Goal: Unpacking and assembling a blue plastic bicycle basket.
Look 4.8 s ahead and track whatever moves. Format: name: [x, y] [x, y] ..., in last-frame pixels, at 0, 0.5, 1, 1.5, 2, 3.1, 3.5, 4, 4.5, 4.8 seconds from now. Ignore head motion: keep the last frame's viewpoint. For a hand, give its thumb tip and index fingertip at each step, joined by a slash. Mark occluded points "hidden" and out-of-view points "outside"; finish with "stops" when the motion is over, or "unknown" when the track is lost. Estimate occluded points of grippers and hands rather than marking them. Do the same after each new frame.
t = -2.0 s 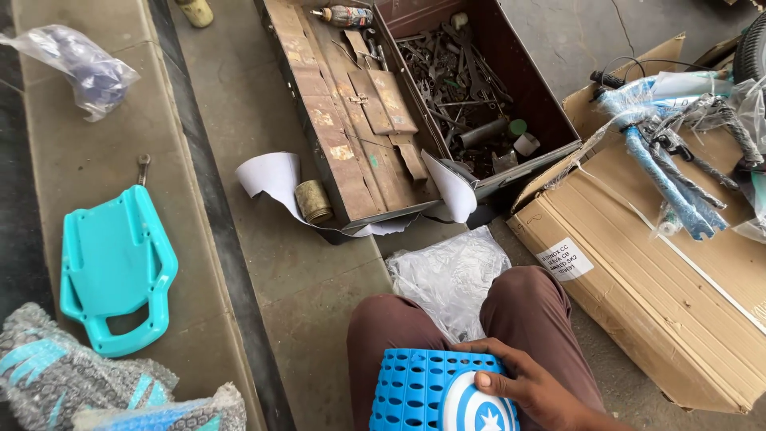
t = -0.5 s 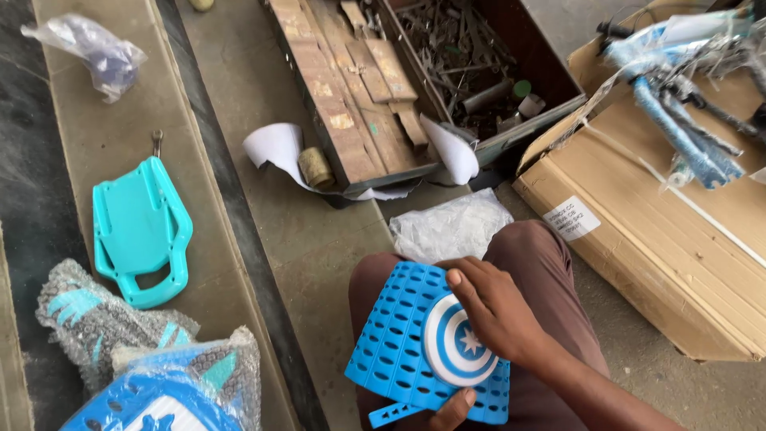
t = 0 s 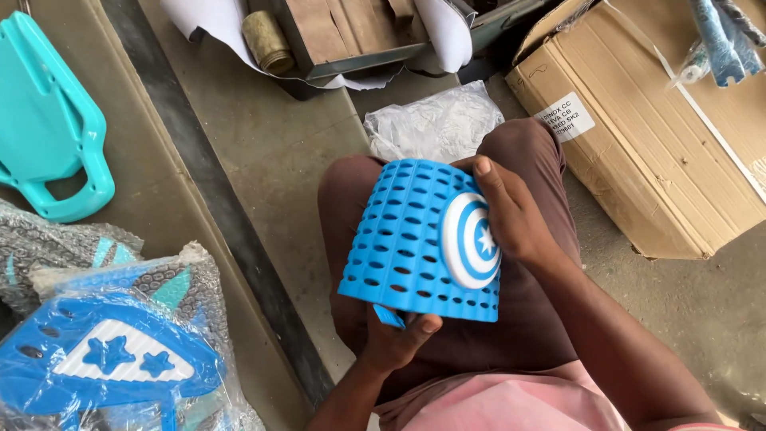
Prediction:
blue plastic bicycle basket: [421, 242] [419, 241] [420, 244] [424, 244] [432, 252] [360, 149] [262, 156] [272, 155] stops
pair of blue plastic straps: [388, 316] [402, 305] [372, 286] [357, 281] hidden [310, 309] [266, 309] [303, 290] [539, 184] [571, 224]
left hand: [435, 324]/[423, 290] [433, 291]/[432, 291] [425, 274]/[429, 279] [423, 270]/[425, 264] [446, 256]/[457, 244] [319, 300]/[334, 309] [271, 320]/[288, 316] [300, 278]/[319, 281] [522, 202]/[524, 202] [571, 242]/[552, 247]
right hand: [483, 160]/[447, 179] [475, 166]/[450, 180] [431, 170]/[425, 151] [445, 173]/[433, 164] [450, 172]/[442, 163] [414, 142]/[362, 80] [210, 150]/[208, 144] [327, 177]/[319, 160] [543, 180]/[522, 175] [565, 224]/[555, 217]

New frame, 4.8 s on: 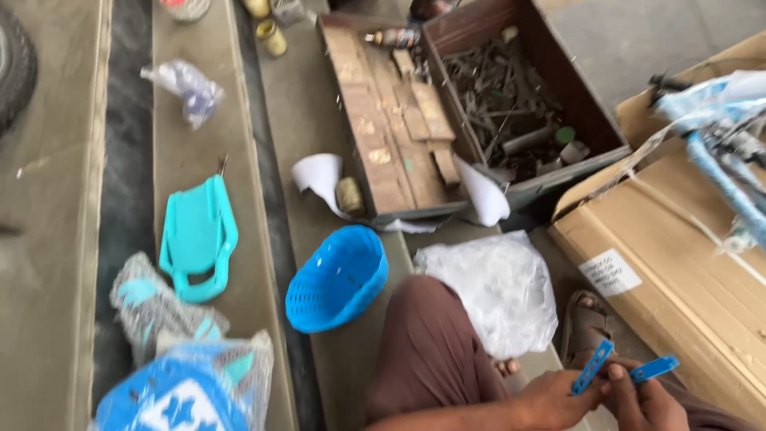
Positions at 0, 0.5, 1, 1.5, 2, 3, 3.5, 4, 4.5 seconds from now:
pair of blue plastic straps: [616, 371] [588, 333] [587, 336] [614, 333] [644, 337] [592, 284] [643, 242] [658, 251] [653, 254]
large clear plastic bag: [497, 287] [497, 287] [497, 287] [497, 287] [515, 262] [565, 270] [574, 262] [583, 247] [568, 253]
left hand: [608, 387]/[597, 395] [581, 360]/[571, 371] [578, 364]/[562, 376] [601, 403]/[564, 379] [499, 297]/[500, 289] [542, 247]/[545, 251] [502, 271]/[500, 258] [507, 259]/[496, 253] [514, 251]/[503, 248]
right hand: [615, 373]/[606, 366] [586, 336]/[581, 348] [585, 334]/[572, 341] [605, 323]/[589, 326] [651, 321]/[635, 319] [583, 304]/[601, 300] [620, 248]/[631, 252] [623, 249]/[629, 247] [618, 249]/[620, 248]

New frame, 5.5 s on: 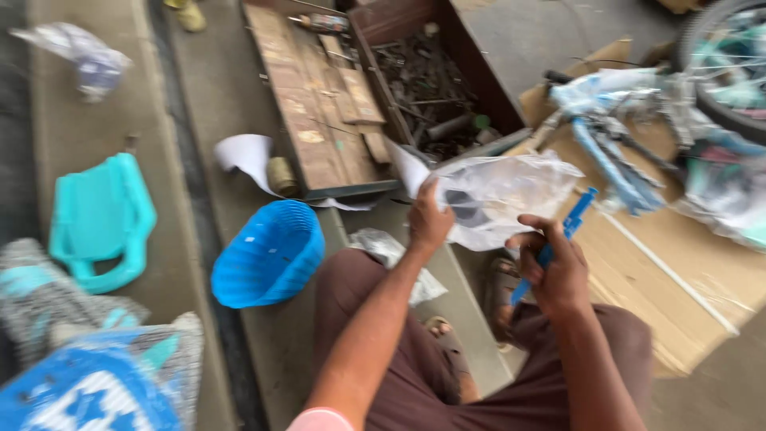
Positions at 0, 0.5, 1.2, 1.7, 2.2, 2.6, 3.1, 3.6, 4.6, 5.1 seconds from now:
blue plastic bicycle basket: [268, 255] [268, 255] [268, 255] [282, 263] [434, 188] [569, 196] [525, 196] [483, 218] [366, 297] [419, 357]
pair of blue plastic straps: [554, 243] [430, 297] [326, 284] [351, 264] [482, 262] [572, 263] [540, 263] [516, 275] [429, 365] [499, 263]
large clear plastic bag: [503, 198] [482, 157] [505, 189] [510, 197] [556, 183] [467, 185] [424, 204] [384, 201] [196, 338] [335, 265]
left hand: [445, 204]/[433, 177] [445, 209]/[428, 172] [469, 230]/[454, 187] [472, 233]/[459, 192] [470, 224]/[463, 191] [448, 208]/[448, 160] [451, 212]/[457, 162] [456, 228]/[474, 180] [331, 305]/[339, 290] [355, 358]/[365, 353]
right hand: [558, 222]/[525, 221] [422, 286]/[371, 277] [306, 294]/[293, 284] [317, 279]/[322, 278] [483, 255]/[477, 230] [578, 263]/[574, 243] [543, 254]/[538, 236] [505, 272]/[496, 251] [408, 357]/[389, 345] [473, 282]/[471, 250]

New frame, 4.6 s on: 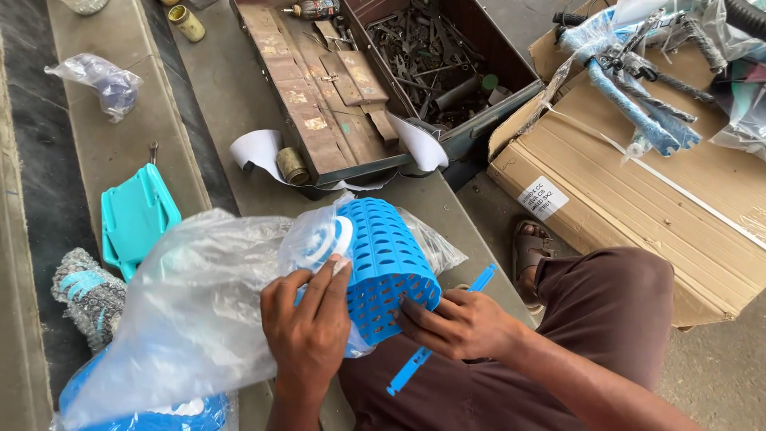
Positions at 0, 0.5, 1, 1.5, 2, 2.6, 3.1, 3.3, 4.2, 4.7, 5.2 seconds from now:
blue plastic bicycle basket: [369, 268] [412, 317] [382, 285] [352, 255] [396, 342] [387, 342] [386, 356] [389, 355] [396, 302] [354, 329] [354, 323]
pair of blue plastic straps: [443, 330] [506, 223] [515, 234] [495, 379] [593, 298] [525, 328] [486, 366] [477, 274] [489, 382] [415, 310] [406, 343]
large clear plastic bag: [203, 311] [313, 238] [351, 199] [377, 290] [426, 331] [392, 343] [390, 357] [394, 359] [407, 320] [367, 335] [359, 326]
left hand: [338, 279]/[342, 263] [357, 324]/[364, 318] [362, 301]/[369, 299] [337, 266]/[334, 266] [376, 308]/[398, 287] [388, 376]/[390, 355] outside/[373, 388] outside/[381, 394] [339, 377]/[306, 379] [383, 412]/[353, 341] [381, 368]/[352, 378]
right hand: [422, 325]/[401, 314] [480, 246]/[477, 214] [479, 260]/[476, 243] [463, 394]/[451, 375] [524, 339]/[502, 298] [459, 372]/[463, 371] [495, 363]/[464, 343] [455, 326]/[453, 266] [471, 345]/[467, 328] [422, 320]/[403, 284] [395, 359]/[389, 333]

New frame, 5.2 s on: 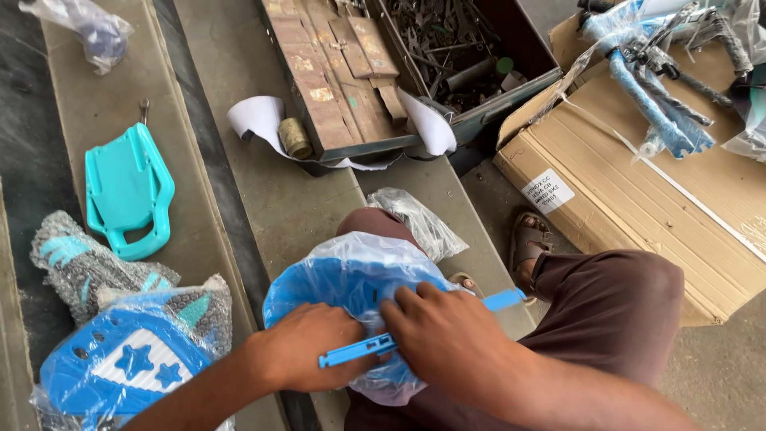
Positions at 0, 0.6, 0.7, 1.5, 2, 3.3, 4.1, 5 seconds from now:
blue plastic bicycle basket: [359, 309] [373, 320] [372, 315] [333, 245] [398, 228] [434, 230] [450, 213] [455, 223]
pair of blue plastic straps: [413, 333] [456, 349] [470, 349] [450, 269] [464, 272] outside [502, 340] [508, 315]
large clear plastic bag: [363, 311] [377, 314] [376, 312] [335, 250] [398, 224] [436, 227] [457, 211] [457, 219]
left hand: [384, 357]/[351, 363] [379, 399]/[404, 362] [375, 393]/[396, 359] [305, 255]/[310, 262] [377, 249]/[382, 247] [405, 261]/[410, 239] [440, 266]/[432, 244] [470, 294]/[464, 269]
right hand: [401, 349]/[395, 321] [452, 376]/[448, 371] [455, 368]/[408, 352] [465, 286]/[450, 285] [462, 285]/[452, 290] outside [484, 327]/[482, 328] [509, 310]/[519, 303]

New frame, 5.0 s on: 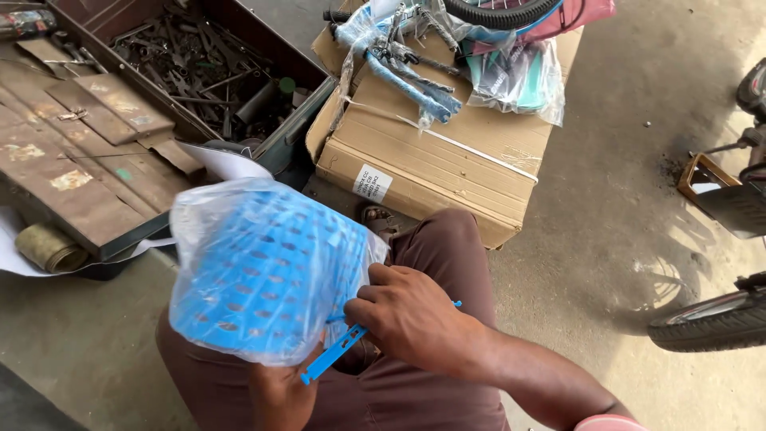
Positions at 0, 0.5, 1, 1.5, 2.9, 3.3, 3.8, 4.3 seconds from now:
blue plastic bicycle basket: [269, 273] [291, 271] [332, 271] [345, 270] [348, 327] [356, 328] [354, 336] [357, 339]
pair of blue plastic straps: [359, 335] [356, 348] [362, 351] [367, 347] [417, 360] [424, 365] [410, 377] [408, 381]
large clear plastic bag: [269, 268] [291, 266] [335, 264] [347, 261] [350, 322] [358, 323] [358, 328] [360, 330]
left hand: [321, 333]/[304, 312] [331, 335]/[313, 317] [341, 331]/[329, 328] [345, 334]/[329, 311] [364, 397]/[369, 388] [371, 396]/[377, 388] [372, 395]/[377, 385] [374, 389]/[382, 378]
right hand: [359, 329]/[364, 318] [360, 333]/[368, 320] [375, 353]/[360, 328] [381, 344]/[371, 324] [426, 366]/[406, 353] [428, 372]/[412, 358] [415, 384]/[398, 374] [412, 389]/[414, 386]

